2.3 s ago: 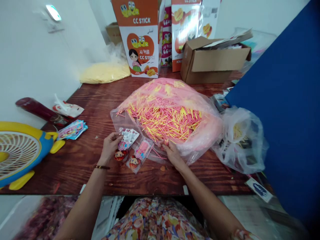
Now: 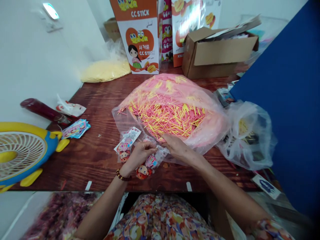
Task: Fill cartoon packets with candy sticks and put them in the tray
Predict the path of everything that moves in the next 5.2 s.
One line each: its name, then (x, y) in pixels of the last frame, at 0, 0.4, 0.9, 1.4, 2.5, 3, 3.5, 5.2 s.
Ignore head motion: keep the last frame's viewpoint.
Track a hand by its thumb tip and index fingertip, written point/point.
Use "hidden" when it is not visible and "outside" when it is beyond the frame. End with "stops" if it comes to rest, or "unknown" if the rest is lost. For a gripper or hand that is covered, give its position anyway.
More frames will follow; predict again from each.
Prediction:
clear cartoon girl packet: (149, 164) (150, 160) (152, 159) (154, 152) (149, 145) (150, 144) (135, 151) (142, 152)
bunch of mostly pink candy sticks: (162, 139) (177, 131) (169, 134) (160, 141) (154, 134) (152, 134) (139, 141) (147, 145)
left hand: (159, 150)/(156, 153) (158, 149)/(156, 155) (158, 146)/(157, 151) (159, 140)/(160, 140) (156, 141)/(157, 139) (156, 141)/(156, 138) (135, 144)/(135, 144) (121, 135)/(117, 131)
right hand: (161, 144)/(161, 145) (174, 127)/(172, 126) (166, 130)/(163, 131) (160, 133)/(155, 127) (160, 129)/(162, 130) (155, 135)/(159, 137) (146, 136)/(147, 139) (182, 98)/(184, 96)

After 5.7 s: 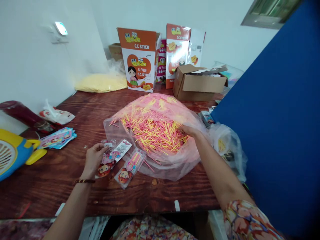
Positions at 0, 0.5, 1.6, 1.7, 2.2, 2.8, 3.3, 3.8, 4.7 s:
clear cartoon girl packet: (107, 161) (112, 164) (126, 174) (127, 175) (135, 178) (139, 178) (140, 176) (143, 172) (131, 164)
bunch of pink and yellow candy sticks: (178, 126) (162, 145) (158, 158) (158, 158) (150, 155) (163, 147) (160, 149) (154, 152) (137, 156)
left hand: (110, 146)/(107, 147) (116, 150)/(112, 150) (138, 159)/(134, 162) (139, 159)/(135, 162) (148, 165)/(143, 169) (148, 163)/(146, 170) (148, 161)/(147, 166) (149, 159)/(150, 160) (135, 148)/(138, 147)
right hand: (174, 127)/(174, 129) (159, 148)/(159, 147) (155, 161)/(153, 161) (156, 159)/(154, 159) (147, 160)/(148, 161) (162, 142)/(162, 140) (159, 146)/(159, 145) (151, 150)/(148, 146) (146, 148)/(146, 151)

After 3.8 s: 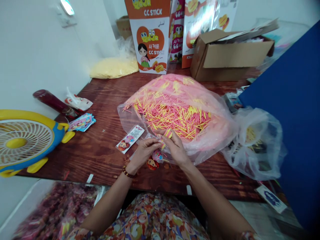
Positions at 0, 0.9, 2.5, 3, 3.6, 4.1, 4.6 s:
clear cartoon girl packet: (155, 157) (143, 149) stops
clear cartoon girl packet: (130, 139) (130, 139) (130, 139) (131, 137) (126, 142) (130, 149) (130, 148)
bunch of pink and yellow candy sticks: (166, 138) (149, 141) (148, 144) stops
bunch of yellow candy sticks: hidden hidden hidden hidden (194, 112) (169, 142) (170, 148)
left hand: (161, 145)/(162, 146) (147, 133)/(150, 132) (132, 134)/(129, 131) (131, 132)/(130, 133) (129, 133)/(127, 133) (134, 137)/(132, 136) (131, 136)/(129, 135)

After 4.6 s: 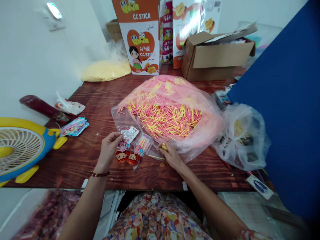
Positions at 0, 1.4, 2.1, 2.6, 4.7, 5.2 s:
clear cartoon girl packet: (123, 149) (141, 158) (146, 151) (146, 150) (142, 141) (134, 149)
bunch of yellow candy sticks: (164, 147) (163, 132) (175, 125) (167, 130) (143, 144) (142, 144)
left hand: (125, 137)/(123, 136) (153, 146)/(151, 148) (155, 143)/(156, 147) (155, 141)/(156, 144) (140, 141)/(139, 134) (129, 137)/(128, 134)
right hand: (160, 149)/(158, 149) (159, 136)/(159, 139) (173, 120)/(170, 121) (163, 127)/(160, 128) (180, 100)/(181, 99) unknown

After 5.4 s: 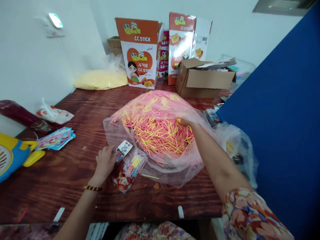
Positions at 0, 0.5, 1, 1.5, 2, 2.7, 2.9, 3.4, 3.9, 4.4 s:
clear cartoon girl packet: (118, 153) (118, 153) (118, 153) (118, 153) (118, 153) (118, 153) (118, 153) (118, 153) (116, 160) (115, 162)
bunch of yellow candy sticks: hidden (172, 131) (165, 140) (157, 149) (157, 161) (156, 165) (159, 161) (148, 173) (156, 162) (160, 162)
left hand: (117, 152)/(116, 148) (124, 149)/(124, 145) (156, 160)/(157, 164) (155, 158)/(156, 163) (148, 158)/(150, 158) (123, 153)/(119, 148) (124, 152)/(119, 147) (121, 151)/(118, 147) (118, 148)/(118, 147) (115, 144)/(113, 145)

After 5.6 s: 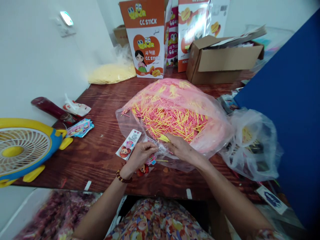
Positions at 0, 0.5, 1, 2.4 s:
clear cartoon girl packet: (149, 161) (152, 158) (152, 156) (135, 148)
bunch of yellow candy sticks: (164, 139) (179, 127) (165, 138) (143, 138)
left hand: (158, 149)/(156, 153) (159, 146)/(160, 151) (158, 144)/(160, 146) (139, 134)/(141, 136)
right hand: (164, 142)/(167, 146) (177, 125)/(175, 123) (165, 134)/(161, 125) (153, 134)/(154, 136)

